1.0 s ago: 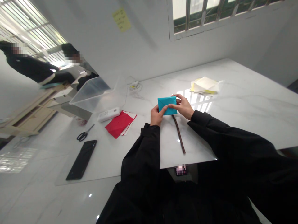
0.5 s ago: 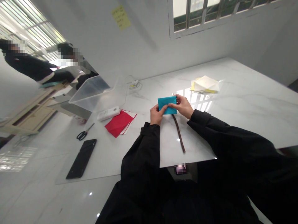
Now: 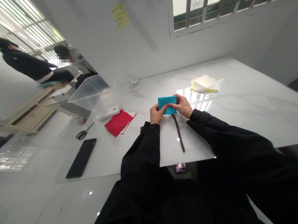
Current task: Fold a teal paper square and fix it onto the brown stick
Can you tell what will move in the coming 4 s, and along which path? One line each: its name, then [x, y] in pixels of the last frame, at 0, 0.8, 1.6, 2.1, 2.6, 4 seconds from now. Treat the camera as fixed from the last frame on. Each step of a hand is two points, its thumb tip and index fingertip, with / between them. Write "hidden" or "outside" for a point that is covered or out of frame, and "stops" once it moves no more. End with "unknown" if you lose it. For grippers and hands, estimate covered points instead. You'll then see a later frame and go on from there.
folded teal paper square: [168, 105] [168, 103] [178, 102] [178, 101] stops
brown stick: [178, 130] [178, 130] [163, 120] [161, 118] [162, 119] [162, 123]
left hand: [168, 105]/[166, 104] [162, 100]/[163, 102] [172, 104]/[171, 100] [171, 101]/[173, 98] [173, 103]/[174, 99] [173, 103]/[175, 101]
right hand: [167, 105]/[171, 101] [168, 104]/[168, 100] [177, 103]/[177, 102] [177, 100]/[178, 99] [177, 100]/[178, 99] [178, 101]/[177, 96]

